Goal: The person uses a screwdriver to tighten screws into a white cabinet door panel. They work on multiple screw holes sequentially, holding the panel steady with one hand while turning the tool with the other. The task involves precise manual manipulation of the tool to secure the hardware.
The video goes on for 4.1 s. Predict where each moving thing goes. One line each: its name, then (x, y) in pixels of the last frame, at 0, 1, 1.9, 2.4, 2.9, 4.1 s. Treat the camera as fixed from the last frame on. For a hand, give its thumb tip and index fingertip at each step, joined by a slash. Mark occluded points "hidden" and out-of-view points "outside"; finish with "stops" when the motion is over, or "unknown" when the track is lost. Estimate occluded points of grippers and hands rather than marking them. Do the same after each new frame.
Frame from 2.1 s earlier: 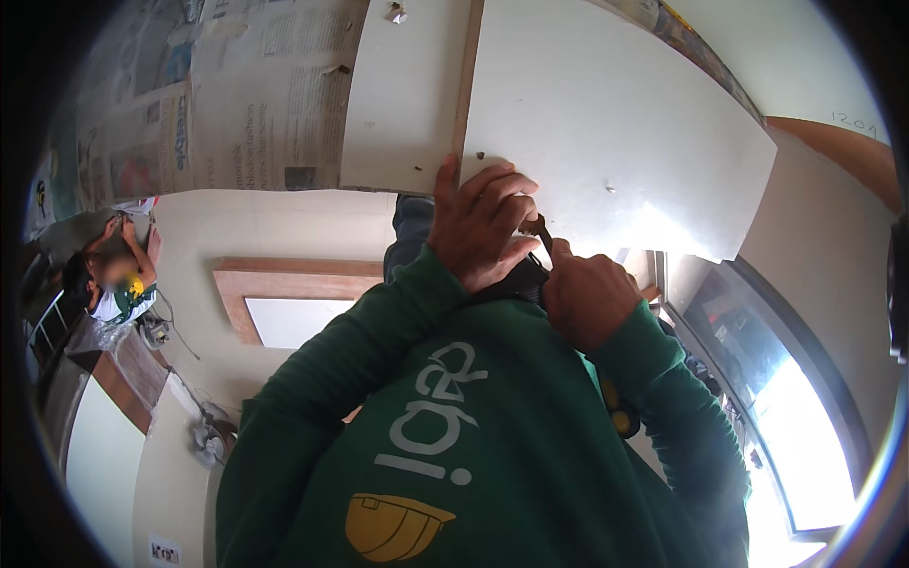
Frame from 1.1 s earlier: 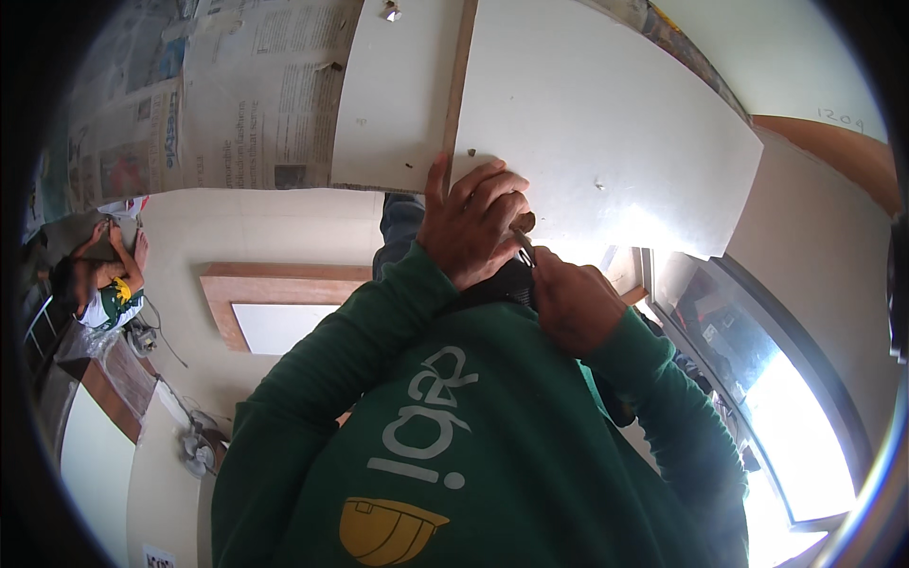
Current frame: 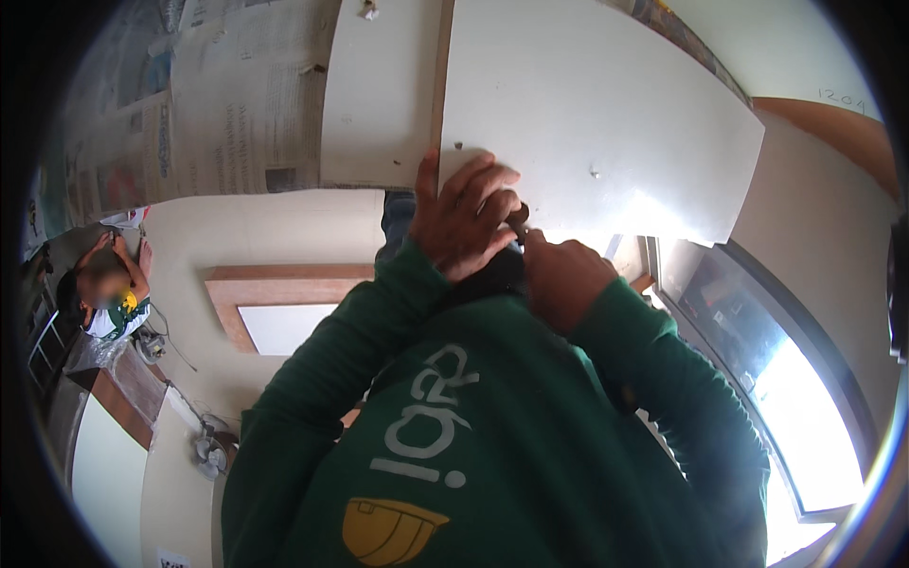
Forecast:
long metal tool with black and yellow handle: (562, 301) (561, 303) (555, 308) (556, 314) (545, 316) (554, 312)
left hand: (504, 222)/(508, 205) (506, 226)/(510, 207) (502, 220)/(508, 209) (498, 224)/(507, 208) (496, 223)/(507, 211) (486, 224)/(505, 210)
right hand: (537, 273)/(545, 261) (539, 270)/(544, 261) (522, 256)/(530, 264) (525, 257)/(528, 266) (510, 255)/(515, 261) (527, 251)/(529, 268)

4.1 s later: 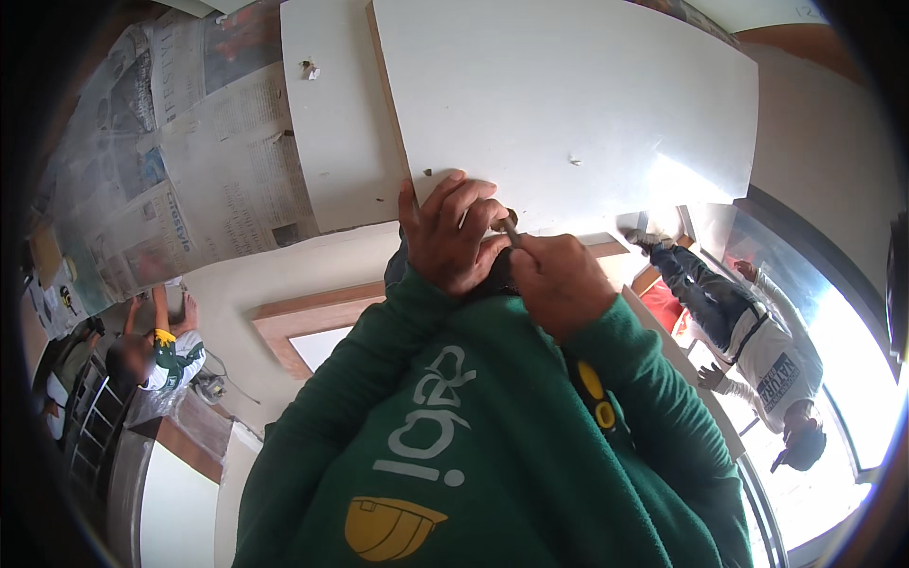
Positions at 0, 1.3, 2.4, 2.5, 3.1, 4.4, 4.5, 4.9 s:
long metal tool with black and yellow handle: (557, 310) (552, 313) (474, 322) (472, 322) (614, 348) (645, 283) stops
left hand: (482, 233)/(493, 219) (487, 230)/(490, 217) (503, 223)/(491, 153) (501, 222)/(491, 153) (486, 236)/(482, 211) (483, 211)/(478, 206) (472, 214)/(467, 207) (513, 232)/(485, 208)
right hand: (518, 256)/(527, 270) (508, 264)/(513, 273) (465, 264)/(458, 271) (463, 259)/(455, 264) (631, 291)/(601, 280) (627, 263)/(619, 243) stops

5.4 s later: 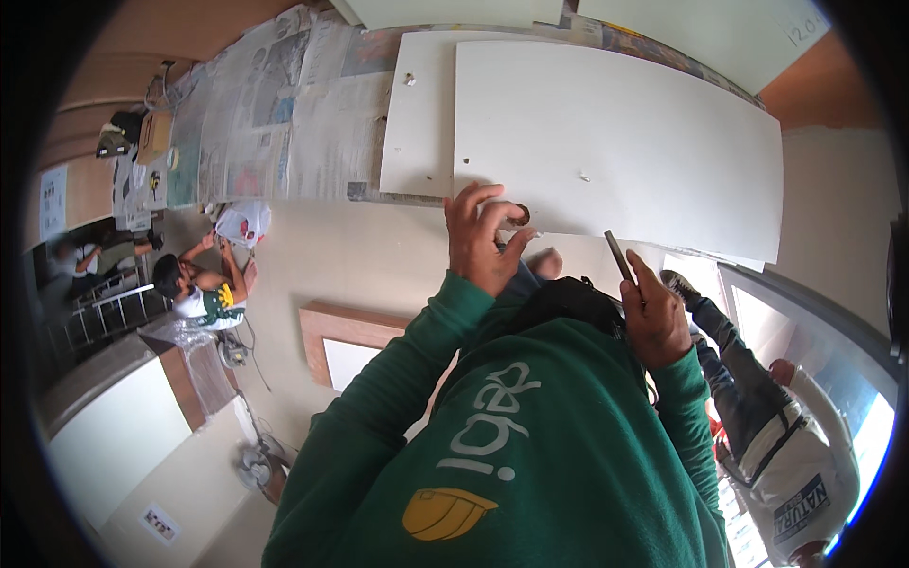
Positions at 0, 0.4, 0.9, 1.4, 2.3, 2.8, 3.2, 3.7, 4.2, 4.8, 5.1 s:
long metal tool with black and yellow handle: (646, 310) (634, 296) (621, 288) (584, 295) (565, 294) (562, 299) (579, 298) (561, 287) (556, 291) (564, 301) (567, 300)
left hand: (525, 234)/(518, 217) (526, 236)/(523, 222) (519, 225)/(516, 220) (533, 256)/(500, 179) (528, 251)/(526, 191) (530, 251)/(526, 192) (537, 249)/(528, 192) (534, 244)/(527, 194) (527, 241)/(528, 195) (530, 252)/(531, 200) (531, 247)/(531, 198)
right hand: (628, 287)/(629, 259) (607, 276)/(607, 249) (594, 267)/(596, 239) (558, 273)/(556, 242) (542, 275)/(547, 264) (542, 278)/(545, 256) (552, 272)/(552, 269) (534, 266)/(539, 271) (539, 276)/(540, 263) (539, 277)/(547, 270) (541, 275)/(550, 266)

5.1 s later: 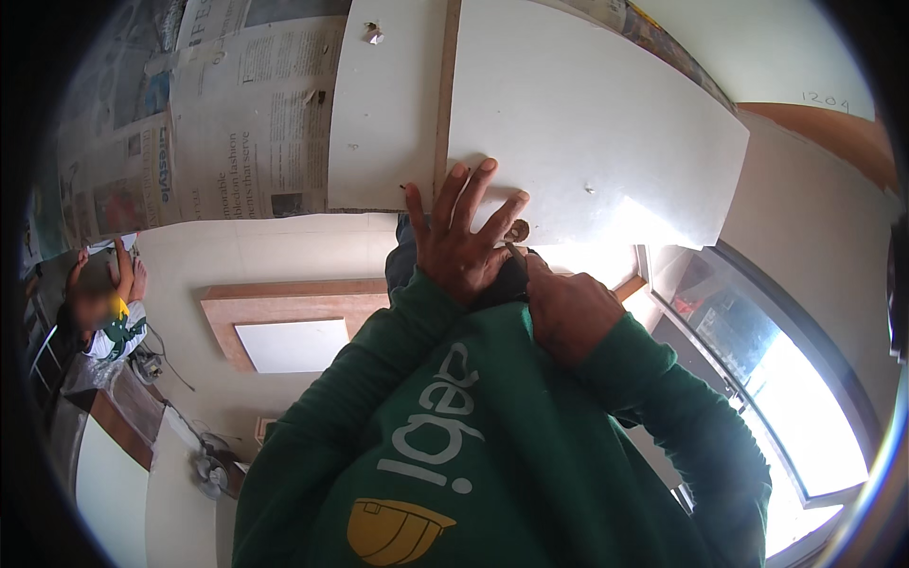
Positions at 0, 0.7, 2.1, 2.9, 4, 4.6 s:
right hand: (541, 292)/(540, 273) (538, 293)/(535, 272) (547, 280)/(553, 268) (546, 281)/(552, 271) (543, 276)/(548, 272) (524, 270)/(528, 272)

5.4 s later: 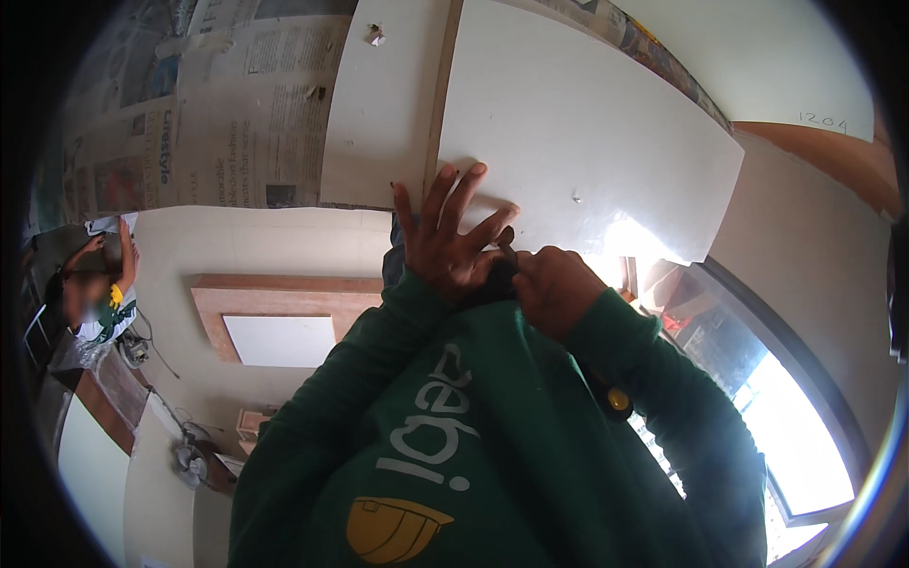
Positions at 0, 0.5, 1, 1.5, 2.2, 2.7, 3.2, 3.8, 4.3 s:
long metal tool with black and yellow handle: (560, 315) (568, 317) (546, 313) (585, 301) (590, 288) (600, 275) (604, 268) (608, 240) (601, 197)
left hand: (501, 241)/(509, 211) (506, 245)/(507, 209) (504, 241)/(512, 206) (513, 249)/(512, 206) (515, 250)/(514, 205) (523, 248)/(512, 205) (527, 248)/(513, 204) (524, 234)/(510, 197) (524, 214)/(495, 170)
right hand: (519, 278)/(523, 278) (527, 278)/(526, 275) (510, 272)/(507, 278) (548, 279)/(535, 250) (547, 279)/(543, 245) (559, 263)/(551, 245) (567, 265)/(549, 246) (566, 241)/(562, 231) (563, 214)/(557, 207)

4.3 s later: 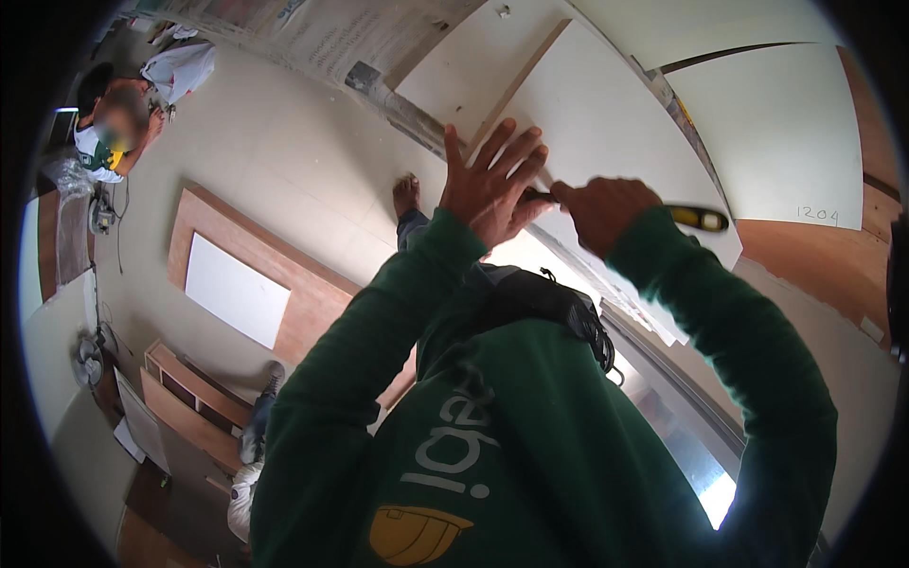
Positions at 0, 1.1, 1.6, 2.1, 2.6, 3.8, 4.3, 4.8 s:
long metal tool with black and yellow handle: (622, 207) (687, 256) (662, 300) (659, 268) (627, 233) (606, 197) (602, 191) (611, 217)
left hand: (547, 207)/(539, 154) (535, 204)/(516, 177) (560, 228)/(553, 198) (492, 204)/(483, 189) (512, 199)/(512, 193) (515, 184)/(507, 179) (363, 192)/(358, 196) (509, 214)/(511, 184)
right hand: (585, 211)/(579, 209) (646, 241)/(647, 234) (646, 282)/(646, 256) (638, 253)/(643, 236) (604, 214)/(614, 195) (583, 184)/(594, 174) (580, 177)/(592, 171) (591, 199)/(603, 198)

